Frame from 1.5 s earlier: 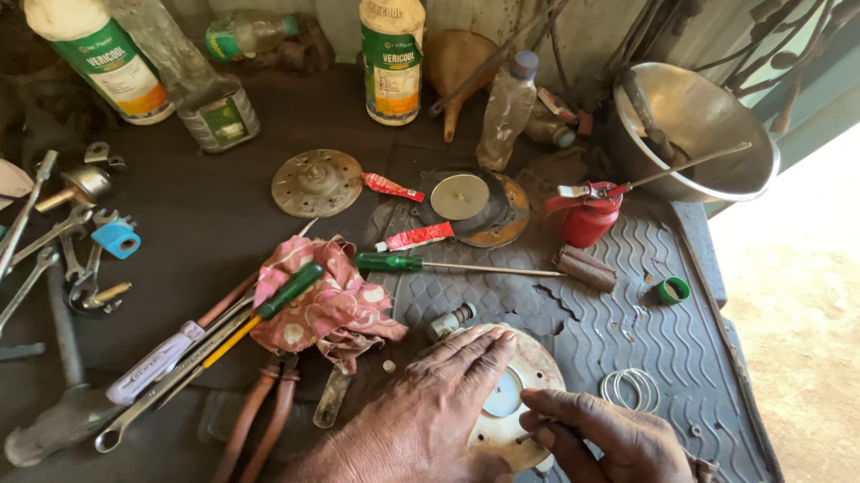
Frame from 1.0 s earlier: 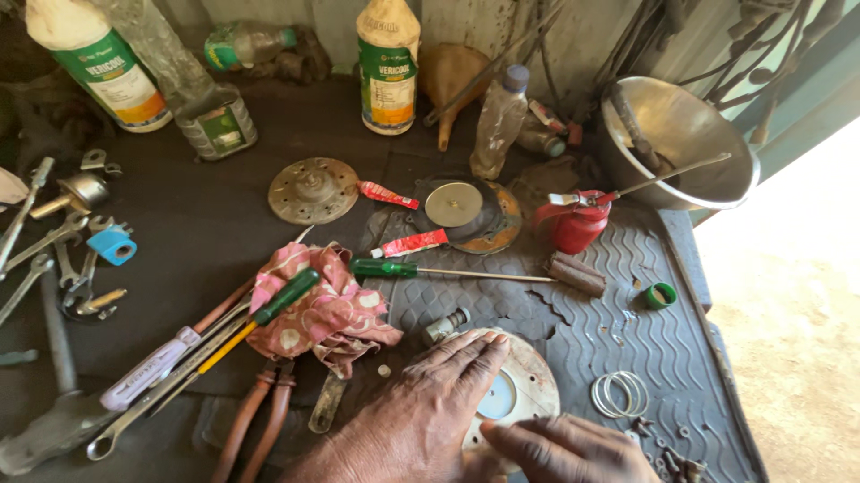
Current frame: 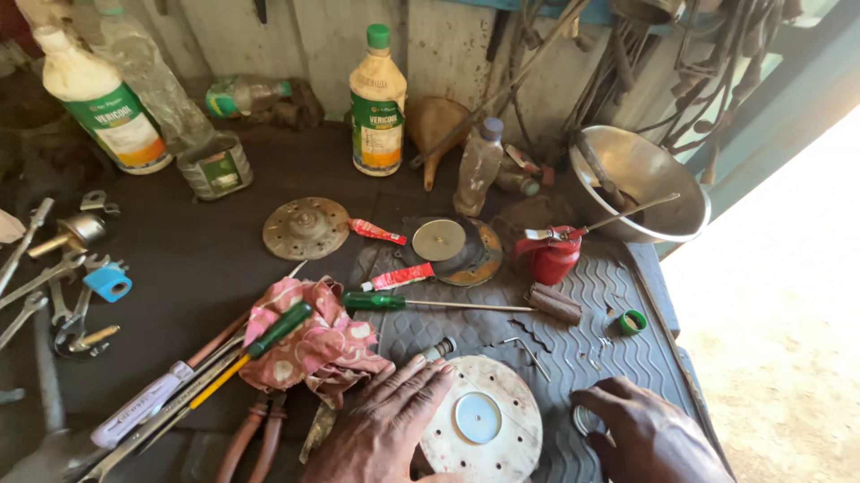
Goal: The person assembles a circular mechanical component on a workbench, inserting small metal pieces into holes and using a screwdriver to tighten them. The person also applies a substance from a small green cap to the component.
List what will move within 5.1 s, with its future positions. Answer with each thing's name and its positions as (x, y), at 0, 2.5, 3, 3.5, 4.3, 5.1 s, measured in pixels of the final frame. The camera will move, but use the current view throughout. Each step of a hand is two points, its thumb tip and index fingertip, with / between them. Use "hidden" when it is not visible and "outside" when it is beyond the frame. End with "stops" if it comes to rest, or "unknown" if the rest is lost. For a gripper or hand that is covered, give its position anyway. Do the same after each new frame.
round domed metal cover: (306, 228) (344, 344) outside (514, 467) (496, 410) (482, 408)
wire coil spring: (589, 420) (486, 413) (486, 413) hidden hidden hidden
left hand: (454, 472)/(438, 368) (298, 304)/(329, 275) outside/(547, 407) outside/(543, 404) outside/(518, 337) outside/(500, 344)
right hand: (583, 441)/(573, 393) (501, 445)/(504, 392) outside/(547, 445) (592, 476)/(560, 423) outside outside

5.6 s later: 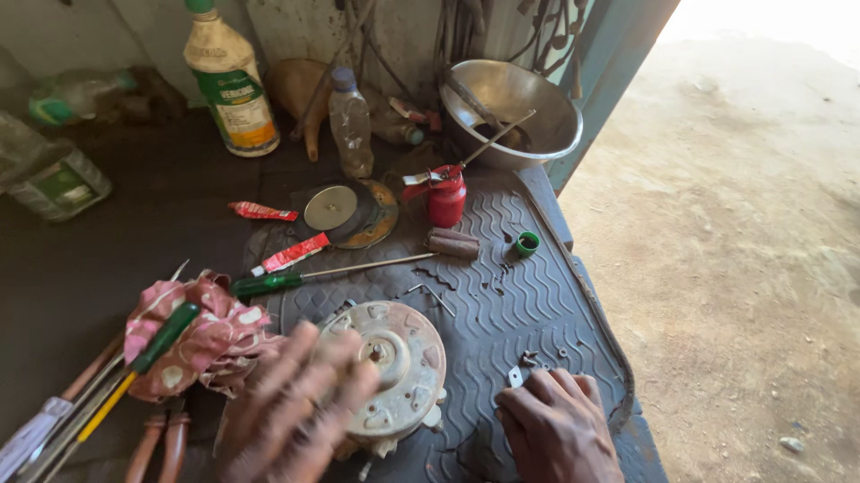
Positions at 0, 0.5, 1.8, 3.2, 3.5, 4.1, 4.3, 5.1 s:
small dark screw: hidden (658, 406) (587, 360) (576, 342) (586, 344) (571, 315) (545, 246) (522, 243)
left hand: (365, 452)/(343, 373) (557, 371)/(554, 372) (547, 356)/(556, 354) (580, 340)/(580, 338) (588, 339)/(592, 338) (551, 337)/(558, 313) (491, 315)/(486, 263) (328, 329)/(303, 280)
right hand: (506, 406)/(507, 393) (665, 410)/(666, 398) (595, 370)/(590, 353) (581, 354)/(583, 343) (586, 356)/(588, 342) (584, 312)/(577, 304) (550, 247)/(553, 243) (525, 237)/(527, 235)

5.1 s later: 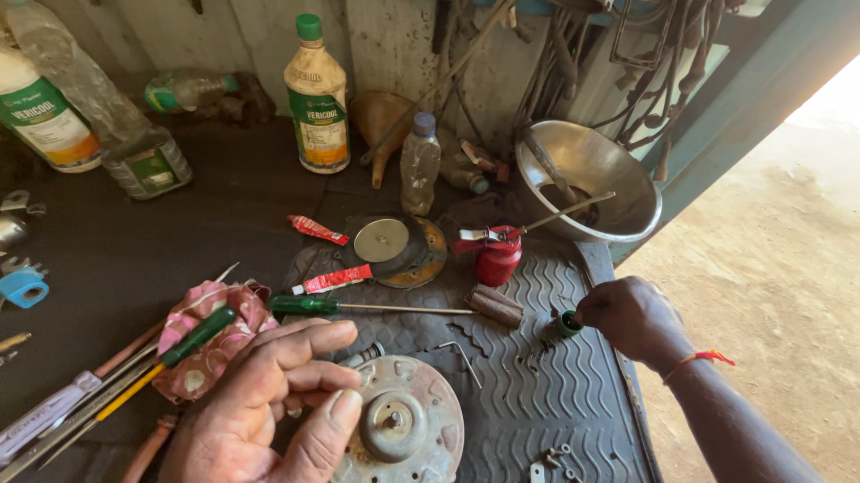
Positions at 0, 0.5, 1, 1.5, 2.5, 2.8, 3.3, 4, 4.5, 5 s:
round domed metal cover: (396, 427) (400, 438) (396, 434) (392, 449) (417, 431) (416, 433) (410, 434) (406, 433) stops
small dark screw: (574, 319) (620, 376) (679, 448) (672, 476) outside outside (457, 453) (441, 452) stops
left hand: (352, 400)/(339, 337) (384, 481)/(383, 398) (393, 427)/(395, 403) (392, 448)/(397, 431) (403, 479)/(438, 376) (406, 472)/(436, 376) outside/(426, 376) outside/(421, 373) outside/(421, 369) outside/(416, 368)
right hand: (579, 315)/(581, 312) (650, 357)/(635, 352) (708, 447)/(693, 438) (693, 479)/(675, 463) outside outside (466, 468)/(469, 449) (445, 457)/(452, 449) (434, 456)/(444, 458) (438, 449)/(451, 453)

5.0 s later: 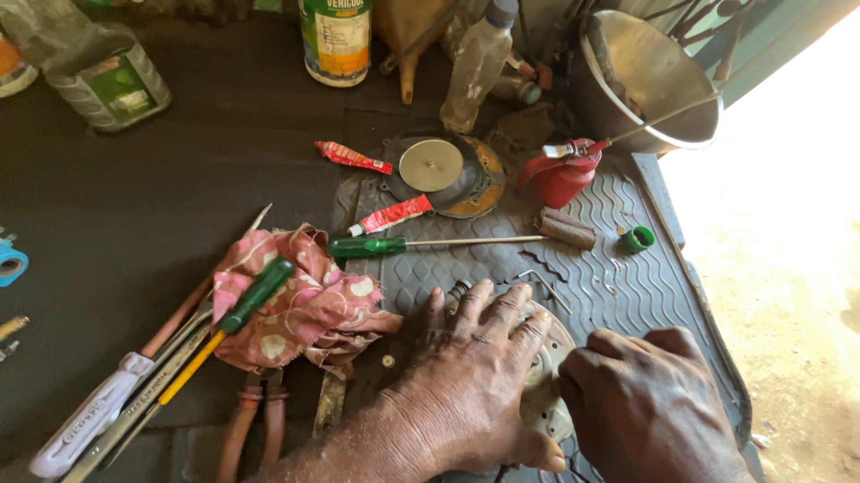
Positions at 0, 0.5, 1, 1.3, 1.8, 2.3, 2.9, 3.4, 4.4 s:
round domed metal cover: (535, 376) (538, 374) (539, 380) (540, 381) (548, 385) (556, 389) (546, 385) stops
left hand: (555, 473)/(538, 310) (557, 470)/(540, 308) (558, 474)/(537, 309) (563, 479)/(536, 310) (542, 459)/(541, 320) (569, 473)/(548, 318) outside/(548, 315) (527, 447)/(554, 317) outside/(547, 319)
right hand: (562, 389)/(574, 391) (571, 400)/(566, 384) (565, 388)/(560, 392) (567, 387)/(569, 386) (597, 400)/(593, 391) (601, 410)/(600, 396) (582, 401)/(597, 388) (586, 404)/(590, 397) (597, 411)/(571, 399)

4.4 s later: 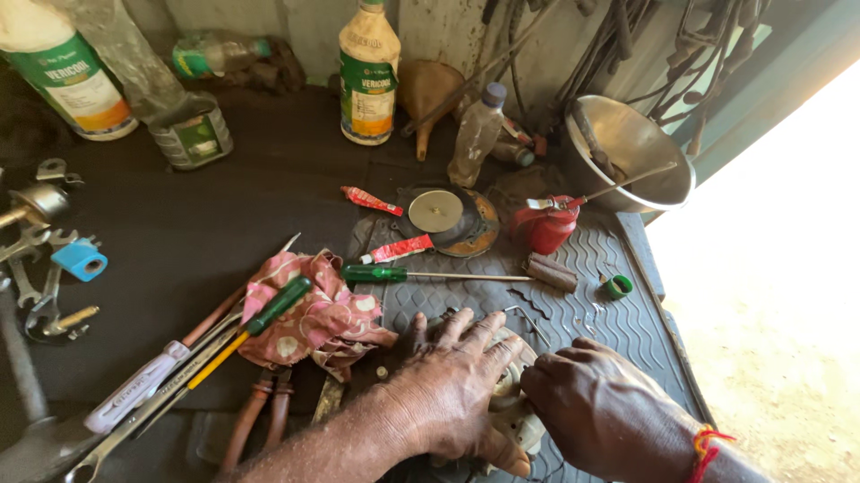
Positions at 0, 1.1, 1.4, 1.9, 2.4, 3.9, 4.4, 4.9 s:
L-shaped hex key: (528, 319) (528, 319) (528, 319) (544, 346) (565, 381) (530, 400) stops
left hand: (520, 481)/(517, 338) (509, 464)/(517, 332) (517, 477)/(509, 337) stops
right hand: (547, 411)/(527, 401) (536, 402)/(539, 397) (547, 359)/(553, 357) (535, 304)/(542, 292) (562, 387)/(561, 374) (554, 417)/(535, 406) (553, 413)/(532, 393) (571, 419)/(530, 390)

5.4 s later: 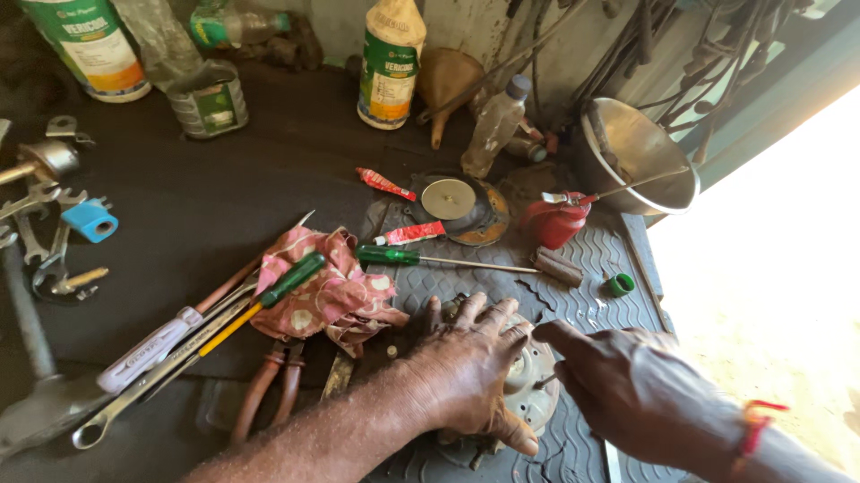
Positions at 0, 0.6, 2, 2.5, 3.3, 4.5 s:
right hand: (565, 375)/(546, 339) (566, 352)/(563, 340) (570, 363)/(591, 365) (582, 374)/(600, 357) (579, 406)/(590, 369) (569, 409)/(590, 381)

